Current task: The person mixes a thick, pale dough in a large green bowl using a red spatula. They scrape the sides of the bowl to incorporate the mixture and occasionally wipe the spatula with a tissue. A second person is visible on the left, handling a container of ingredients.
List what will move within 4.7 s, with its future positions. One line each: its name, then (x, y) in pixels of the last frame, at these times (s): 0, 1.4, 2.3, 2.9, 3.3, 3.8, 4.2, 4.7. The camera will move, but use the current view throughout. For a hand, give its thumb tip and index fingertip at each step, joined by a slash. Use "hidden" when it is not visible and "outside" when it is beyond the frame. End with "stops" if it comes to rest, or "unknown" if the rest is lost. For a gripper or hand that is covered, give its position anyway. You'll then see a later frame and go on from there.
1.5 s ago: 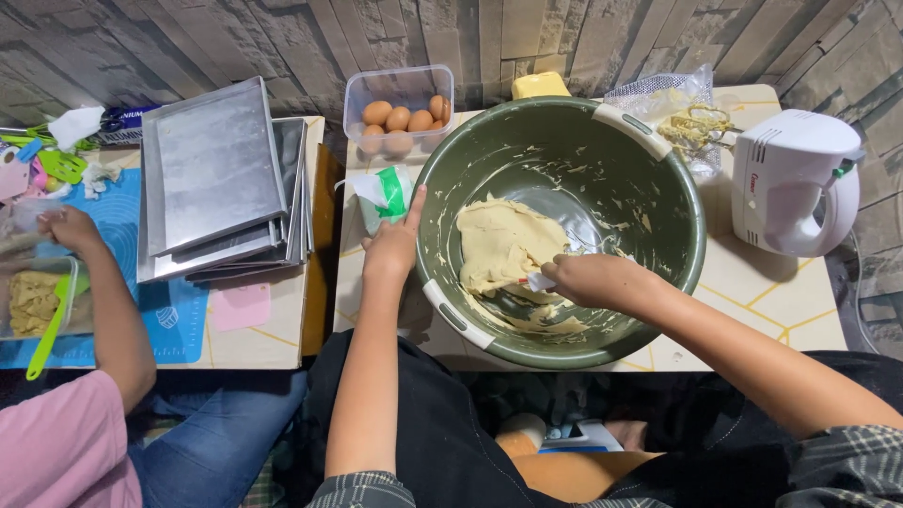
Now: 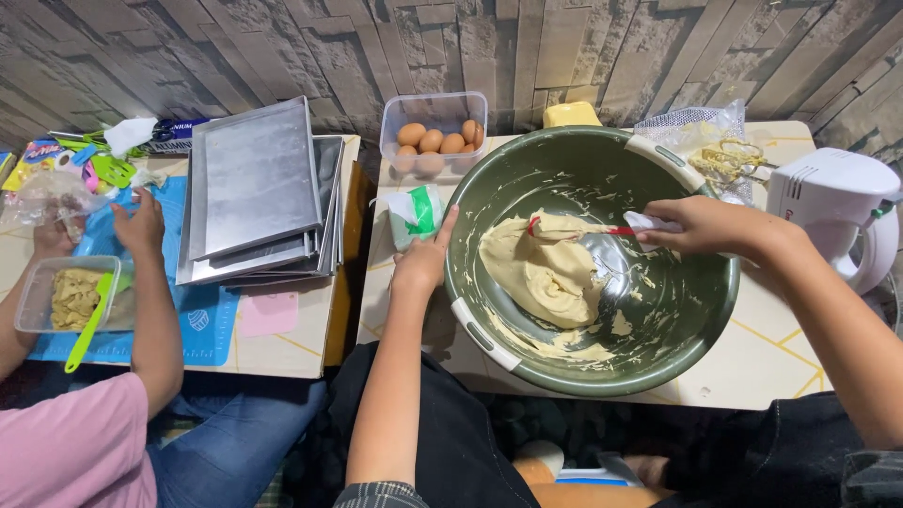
red spatula: (604, 230) (627, 317) (661, 280) (663, 306) (609, 310) (629, 323) (589, 319) (557, 295)
white tissue: (649, 223) (722, 303) (766, 233) (757, 243) (667, 279) (696, 284) (614, 310) (574, 292)
right hand: (640, 240)/(659, 240) (710, 302)/(654, 301) (708, 250)/(707, 266) (696, 288)/(706, 294) (630, 306)/(633, 305) (659, 314)/(663, 314) (619, 317)/(616, 316) (586, 299)/(575, 294)

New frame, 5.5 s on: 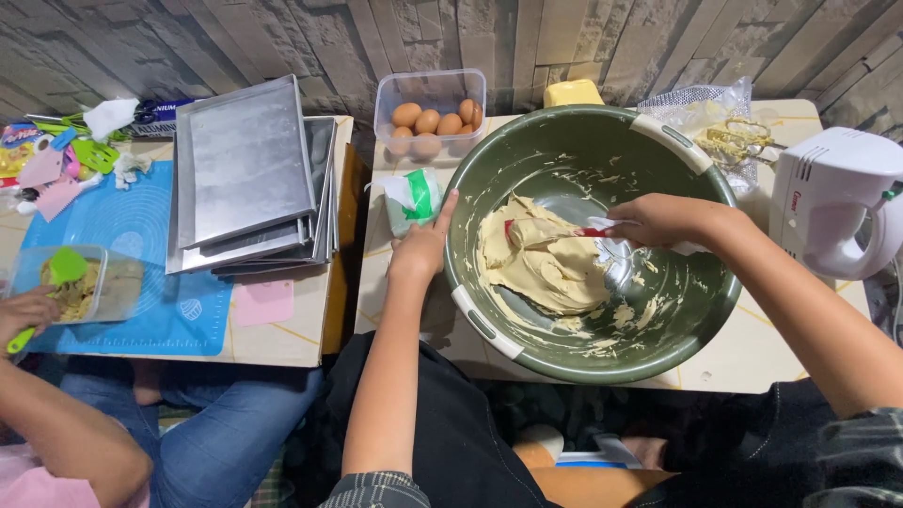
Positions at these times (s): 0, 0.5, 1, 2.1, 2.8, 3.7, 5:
red spatula: (581, 233) (608, 188) (567, 223) (601, 271) (631, 278) (741, 308) (741, 308)
white tissue: (621, 230) (632, 190) (582, 236) (619, 278) (631, 302) (672, 275) (624, 273)
left hand: (426, 266)/(452, 195) (416, 255)/(455, 195) (425, 269)/(450, 197) (426, 268)/(450, 197) (424, 260)/(447, 196) (633, 302)/(636, 283) (587, 277)/(577, 261)
right hand: (613, 231)/(604, 221) (649, 195)/(633, 182) (611, 237)/(583, 224) (631, 292)/(618, 266) (659, 315)/(636, 297) (717, 255)/(671, 224) (681, 273)/(663, 260)

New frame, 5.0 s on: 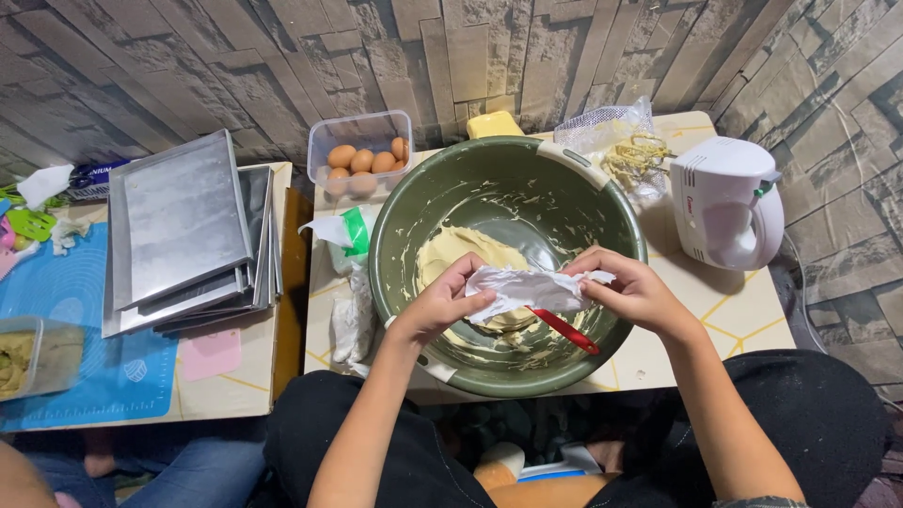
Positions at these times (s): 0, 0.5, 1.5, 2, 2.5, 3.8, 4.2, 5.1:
white tissue: (531, 289) (513, 305) (510, 322) (531, 303) (543, 292) (532, 317) (544, 301) (533, 320)
left hand: (496, 297)/(488, 283) (458, 267)/(469, 281) (499, 277)/(498, 275) (497, 287)/(488, 262) (466, 258)/(472, 273) (497, 279)/(516, 282) stops
right hand: (580, 284)/(565, 273) (561, 327)/(551, 309) (541, 337)/(526, 332) (572, 322)/(570, 327) (605, 310)/(594, 307) (577, 324)/(554, 311) (600, 291)/(584, 282) (543, 314)/(536, 300)

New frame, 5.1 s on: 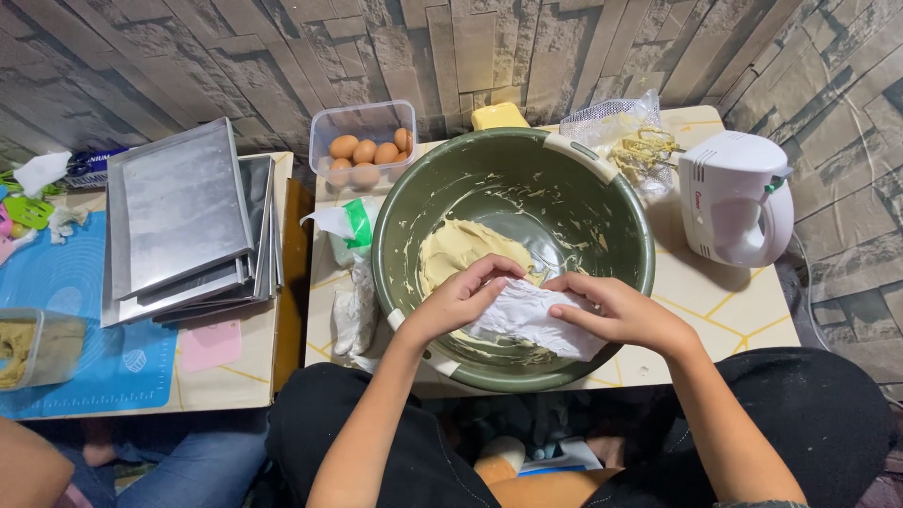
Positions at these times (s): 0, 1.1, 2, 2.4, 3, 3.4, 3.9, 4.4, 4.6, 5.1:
red spatula: (559, 321) (559, 321) (559, 321) (559, 321) (529, 296) (527, 298) (536, 306) (536, 306) (512, 296) (511, 292)
white tissue: (539, 316) (536, 288) (535, 308) (667, 271) (560, 331) (548, 304) (514, 295) (348, 264) (308, 242) (313, 242)
thick pale dough: (473, 261) (473, 261) (473, 261) (473, 261) (473, 261) (473, 261) (473, 261) (473, 261) (473, 261) (461, 282)
left hand: (502, 280)/(521, 270) (518, 300)/(513, 262) (526, 314)/(531, 297) (460, 254)/(469, 242) (530, 295)/(572, 309) (524, 283)/(561, 290) (494, 276)/(495, 291) (309, 210)/(333, 254) (301, 227)/(309, 253) (314, 223)/(316, 244)
right hand: (549, 310)/(542, 296) (561, 300)/(543, 282) (535, 318)/(525, 252) (668, 258)/(644, 246) (564, 362)/(532, 305) (550, 354)/(533, 286) (608, 320)/(612, 232) (556, 303)/(550, 270) (532, 328)/(528, 296) (538, 307)/(527, 278)

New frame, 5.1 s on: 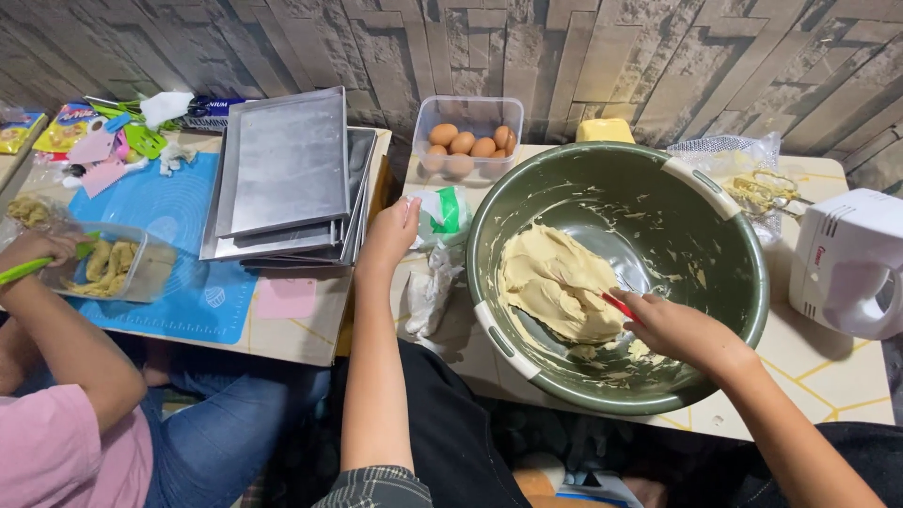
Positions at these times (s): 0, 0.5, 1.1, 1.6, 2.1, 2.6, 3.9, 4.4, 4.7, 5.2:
red spatula: (615, 303) (626, 281) (597, 260) (616, 329) (641, 259) (607, 329) (608, 329) (630, 278) (580, 293) (648, 309)
white tissue: (413, 217) (468, 238) stops
left hand: (420, 199)/(414, 220) (446, 258)/(469, 216) (453, 257)/(484, 207) (452, 262)/(487, 208) (444, 256)/(487, 207) (447, 256)/(487, 208) (451, 262)/(467, 209) stops
right hand: (627, 325)/(618, 294) (655, 293)/(658, 287) (626, 280)/(616, 272) (674, 347)/(658, 337) (670, 279)/(656, 266) (665, 345)/(615, 323) (666, 343)/(647, 332) (655, 297)/(644, 278) (610, 323)/(611, 316) (697, 332)/(692, 327)

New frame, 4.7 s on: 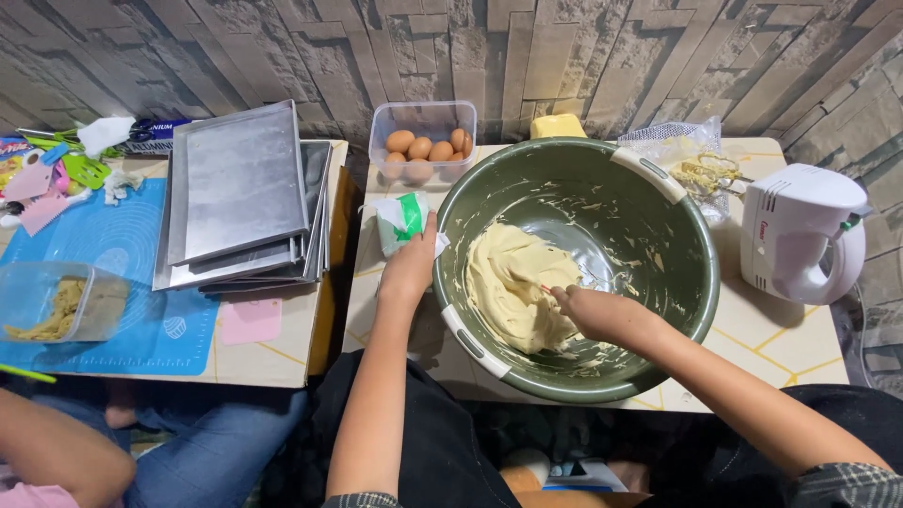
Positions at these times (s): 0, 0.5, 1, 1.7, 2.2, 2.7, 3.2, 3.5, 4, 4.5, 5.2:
red spatula: (546, 289) (609, 299) (585, 249) (534, 265) (621, 288) (631, 278) (589, 265) (552, 251) (544, 303) (648, 312) (581, 338)
right hand: (579, 316)/(580, 308) (659, 316)/(655, 312) (604, 260)/(599, 254) (554, 283)/(546, 277) (655, 298)/(639, 294) (643, 281)/(645, 295) (597, 265)/(593, 266) (561, 260)/(555, 257) (586, 322)/(559, 305) (677, 311)/(671, 301) (593, 346)/(595, 341)

